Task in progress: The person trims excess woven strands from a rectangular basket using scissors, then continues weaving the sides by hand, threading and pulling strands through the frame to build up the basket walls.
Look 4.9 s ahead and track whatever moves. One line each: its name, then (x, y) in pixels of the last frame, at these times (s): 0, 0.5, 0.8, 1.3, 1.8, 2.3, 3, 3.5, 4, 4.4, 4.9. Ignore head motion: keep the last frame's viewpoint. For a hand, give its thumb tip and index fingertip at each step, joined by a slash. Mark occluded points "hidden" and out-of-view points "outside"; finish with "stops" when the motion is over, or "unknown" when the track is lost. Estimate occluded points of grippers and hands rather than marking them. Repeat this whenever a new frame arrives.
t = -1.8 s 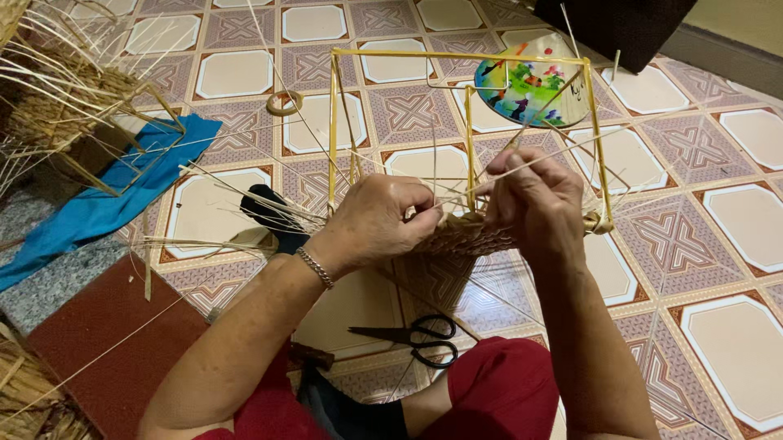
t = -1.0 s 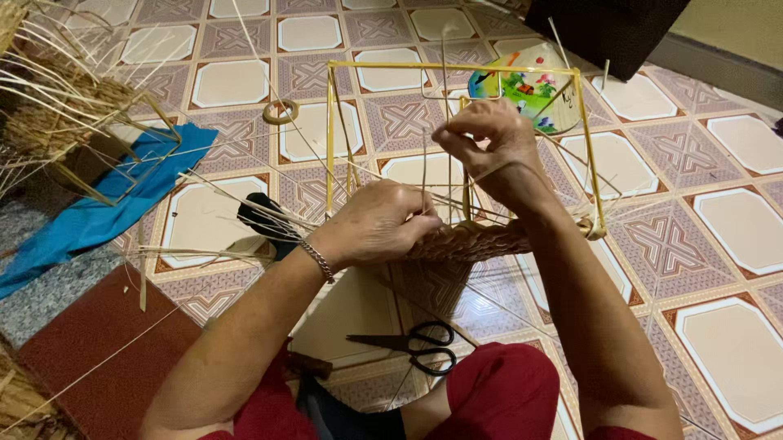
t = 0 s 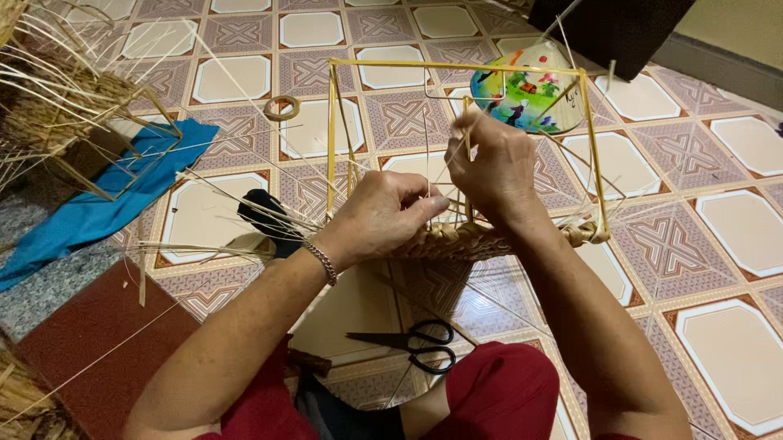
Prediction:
partly woven rectangular basket with yellow frame: (461, 177) (461, 178) (457, 175) (451, 177) (448, 176) (435, 170) (444, 171) (440, 177) (438, 172) (440, 169) (438, 165)
left hand: (442, 207)/(433, 212) (428, 187)/(435, 180) (427, 191)/(410, 145) (427, 191)/(416, 140) (427, 194)/(431, 192) (488, 209)/(485, 209) (482, 215)/(499, 188) (500, 242)/(493, 220) (501, 234)/(498, 236) (504, 233)/(489, 238) (497, 207)/(488, 214)
right hand: (460, 139)/(462, 120) (509, 140)/(508, 138) (501, 218)/(496, 209) (497, 197)/(494, 206) (541, 183)/(546, 181) (558, 189)/(570, 153) (556, 231)/(567, 233) (507, 201)/(503, 201) (511, 211)/(504, 208) (511, 194)/(505, 185) (577, 210)/(580, 198)

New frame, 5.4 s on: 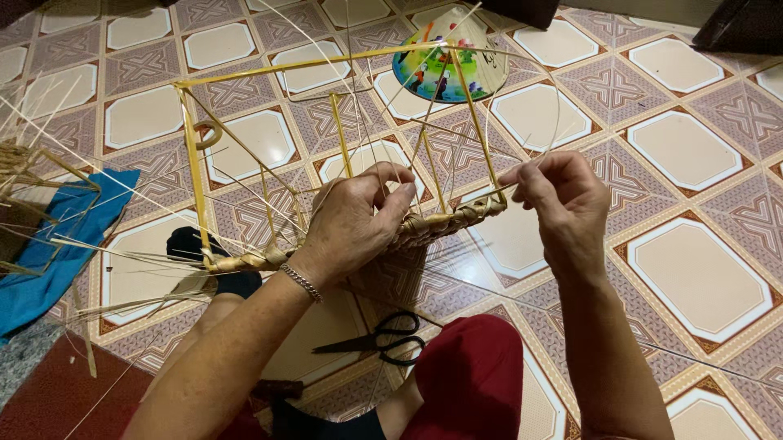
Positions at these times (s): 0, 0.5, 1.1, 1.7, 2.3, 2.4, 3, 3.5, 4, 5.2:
left hand: (408, 188)/(408, 188) (407, 186)/(407, 185) (416, 205)/(413, 196) (408, 174)/(381, 112) (405, 161)/(401, 133) (404, 168)/(401, 138) (416, 131)/(399, 110) (421, 119)/(418, 93) (417, 112)/(413, 85) (423, 95)/(412, 74)
right hand: (528, 171)/(529, 174) (487, 189)/(491, 188) (453, 178)/(457, 145) (431, 171)/(420, 147) (432, 155)/(427, 159) (431, 154)/(420, 150) (425, 158)/(417, 131) (418, 166)/(418, 126) (487, 154)/(485, 148) (443, 163)/(442, 155)

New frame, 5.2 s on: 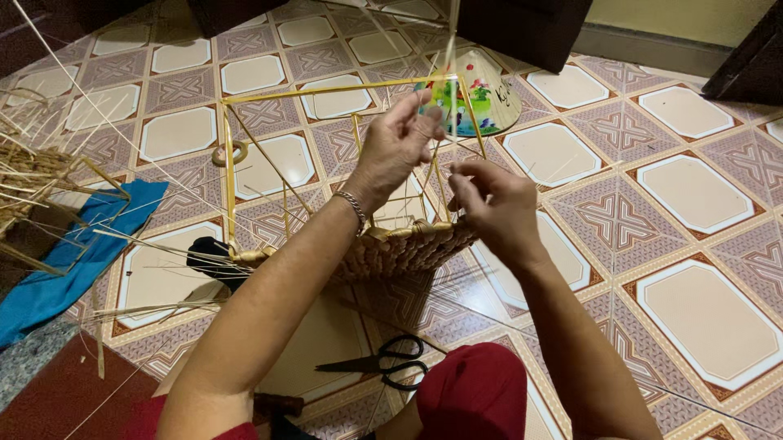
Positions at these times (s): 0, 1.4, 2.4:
partly woven rectangular basket with yellow frame: (360, 188) (366, 180) (377, 172)
left hand: (436, 117)/(427, 97) (407, 335)/(406, 321) (219, 204)/(232, 202)
right hand: (452, 181)/(451, 173) (461, 163)/(464, 160) (464, 170)/(462, 166)

